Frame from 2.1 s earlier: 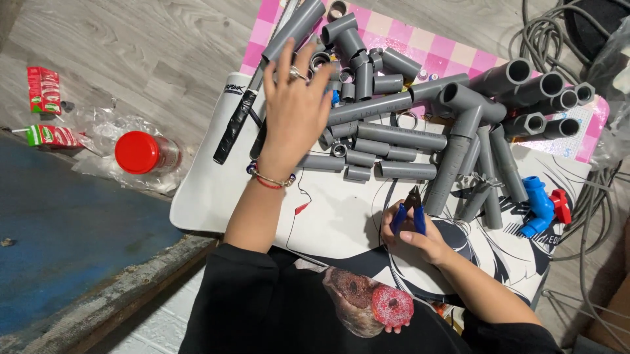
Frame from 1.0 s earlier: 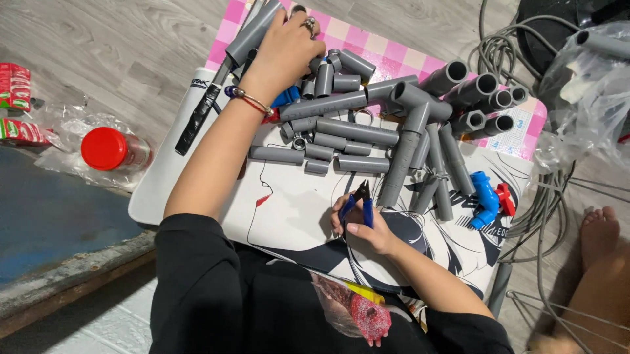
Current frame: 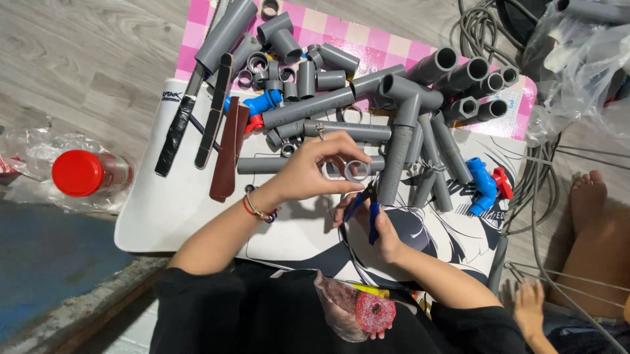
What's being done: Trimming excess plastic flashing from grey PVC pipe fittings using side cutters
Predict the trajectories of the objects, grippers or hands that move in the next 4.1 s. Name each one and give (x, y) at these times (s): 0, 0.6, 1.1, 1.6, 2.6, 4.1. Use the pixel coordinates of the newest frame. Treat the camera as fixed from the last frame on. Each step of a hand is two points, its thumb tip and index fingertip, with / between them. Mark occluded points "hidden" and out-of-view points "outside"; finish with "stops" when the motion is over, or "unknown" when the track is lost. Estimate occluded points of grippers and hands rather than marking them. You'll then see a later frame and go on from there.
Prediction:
blue-handled side cutters: (368, 202) (385, 199) (390, 178) (390, 179) (355, 214) (355, 215)
short grey PVC pipe fitting: (356, 170) (355, 178) (359, 168) (357, 175) (352, 183) (360, 186)
left hand: (361, 188)/(368, 160) (363, 191)/(366, 164) (364, 176)/(365, 149) (364, 179)/(366, 161) (367, 191)/(355, 176) (372, 196)/(371, 175)
right hand: (385, 217)/(340, 203) (374, 224)/(384, 179) (378, 187)/(393, 155) (378, 188)/(396, 153) (343, 230)/(343, 230) (333, 237)/(340, 243)

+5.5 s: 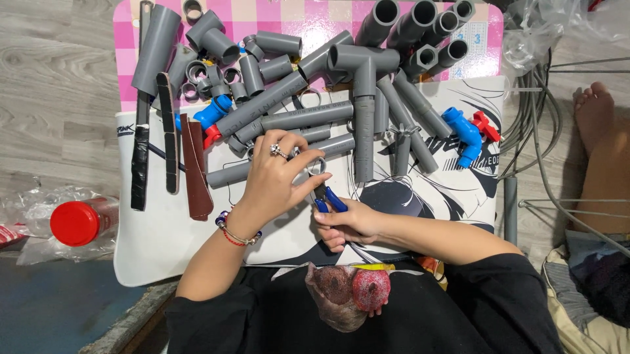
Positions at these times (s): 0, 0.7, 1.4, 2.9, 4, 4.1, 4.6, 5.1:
blue-handled side cutters: (327, 200) (327, 197) (331, 187) (326, 195) (341, 186) stops
short grey PVC pipe fitting: (315, 166) (314, 164) (292, 135) (254, 141) (319, 165) stops
left hand: (329, 172)/(320, 157) (328, 169)/(319, 155) (294, 141)/(296, 117) (256, 152)/(247, 130) (317, 178)/(312, 156) stops
right hand: (315, 214)/(328, 226) (315, 209)/(330, 222) (331, 197)/(317, 210) (329, 196)/(313, 210) (338, 193)/(326, 188) stops

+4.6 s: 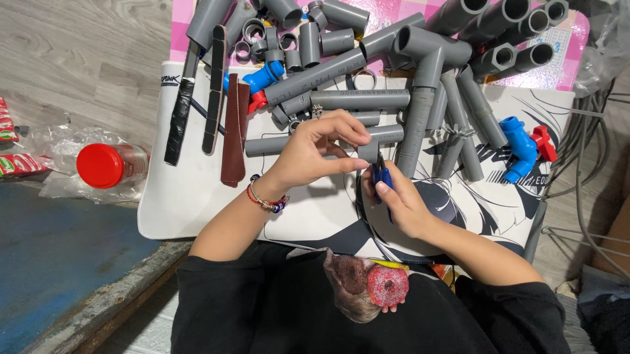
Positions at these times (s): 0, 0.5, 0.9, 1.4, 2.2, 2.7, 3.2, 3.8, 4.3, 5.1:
blue-handled side cutters: (381, 176) (381, 176) (380, 177) (378, 178) (383, 176) (383, 178) (373, 183) (364, 195) (364, 193) (376, 181)
left hand: (363, 163)/(363, 140) (363, 162)/(364, 140) (366, 163)/(365, 142) (372, 158)/(369, 141) (365, 166)/(362, 144) (363, 170)/(363, 148) (374, 164)/(369, 144) (377, 150)/(362, 142) (382, 157)/(362, 155) (354, 132)/(368, 128)
right hand: (381, 182)/(365, 178) (382, 185)/(362, 174) (383, 182)/(363, 177) (384, 178)/(362, 188) (381, 185)/(370, 171) (380, 187)/(367, 173) (378, 180)/(355, 186) (370, 175)/(338, 192) (354, 200)/(350, 209) (374, 198)/(354, 184)

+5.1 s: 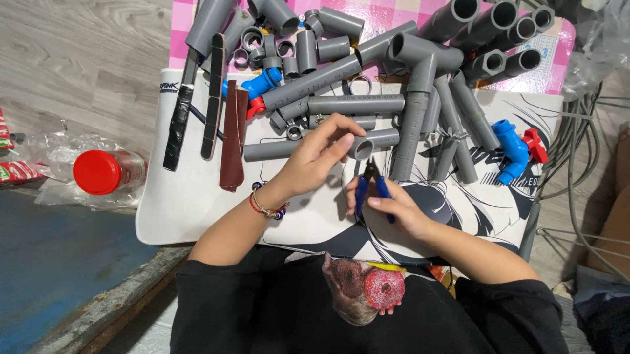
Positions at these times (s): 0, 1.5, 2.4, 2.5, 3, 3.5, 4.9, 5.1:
blue-handled side cutters: (371, 183) (385, 183) stops
short grey PVC pipe fitting: (360, 148) (369, 159) stops
left hand: (349, 135)/(362, 132) (367, 171)/(368, 145) (364, 175)/(366, 152) (366, 176)/(367, 152) (364, 178)/(364, 153) (365, 169)/(366, 145) (364, 173)/(366, 148) (364, 174)/(365, 150)
right hand: (369, 200)/(349, 186) (381, 192)/(366, 173) (376, 194)/(367, 171) (377, 194)/(367, 171) (377, 192)/(368, 174) (382, 189)/(367, 180) (381, 193)/(369, 169) (381, 193)/(370, 169)

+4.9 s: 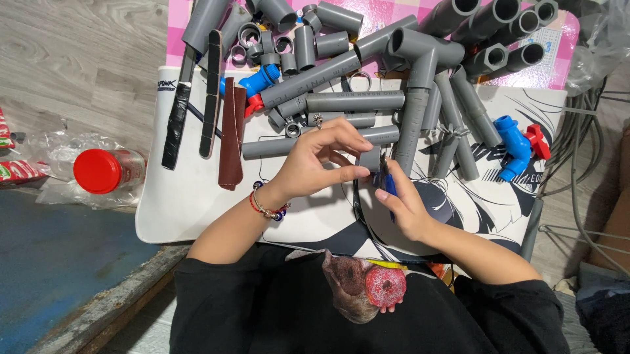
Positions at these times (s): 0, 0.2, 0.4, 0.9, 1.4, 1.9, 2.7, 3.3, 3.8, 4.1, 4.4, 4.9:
blue-handled side cutters: (386, 181) (386, 181) (386, 182) (384, 180) (393, 178) (398, 176) (396, 172) (396, 169) (399, 175) (394, 176) stops
left hand: (364, 171)/(365, 146) (364, 172)/(365, 147) (365, 174)/(366, 149) (368, 171)/(367, 147) (362, 162)/(370, 139) (353, 151)/(368, 146) (356, 141)/(356, 153) (353, 141)/(367, 130) (368, 163)/(371, 133) (369, 170)/(370, 139) stops
right hand: (382, 191)/(369, 166) (381, 191)/(370, 167) (380, 190)/(370, 165) (376, 186)/(368, 181) (391, 191)/(379, 170) (379, 186)/(395, 141) (380, 178)/(390, 137) (383, 173)/(389, 138) (391, 184)/(380, 155) (397, 185)/(379, 174) (398, 186)/(372, 182) (395, 187)/(376, 183)

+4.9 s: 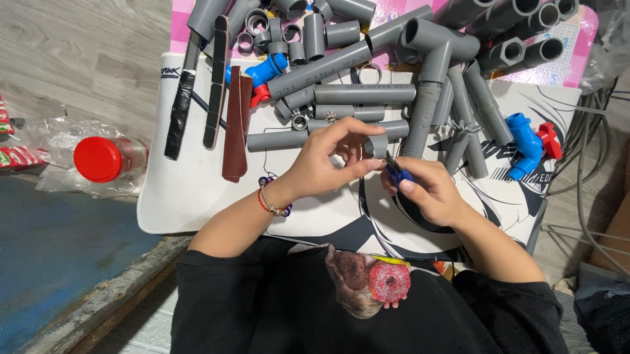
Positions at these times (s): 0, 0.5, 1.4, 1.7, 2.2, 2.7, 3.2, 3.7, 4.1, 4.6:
blue-handled side cutters: (398, 174) (396, 175) (403, 165) (403, 165) (401, 164) (401, 166) (399, 165) (373, 192) (366, 196) (363, 196)
short grey PVC pipe fitting: (375, 148) (372, 149) (367, 151) (369, 152) (366, 151) (367, 155) (367, 154) (362, 155) (350, 153) (347, 155)
left hand: (375, 163)/(378, 128) (378, 165)/(377, 130) (377, 155)/(364, 142) (375, 156)/(368, 145) (377, 157)/(366, 147) (377, 160)/(366, 148) (376, 158)/(366, 146) (381, 159)/(359, 146) (368, 152)/(341, 145) (363, 156)/(339, 147)
right hand: (402, 183)/(381, 178) (414, 176)/(381, 185) (387, 170)/(401, 133) (387, 170)/(401, 133) (388, 170)/(394, 140) (391, 175)/(390, 145) (390, 174)/(389, 146) (380, 180)/(351, 195) (372, 171)/(353, 204) (369, 170)/(352, 204)

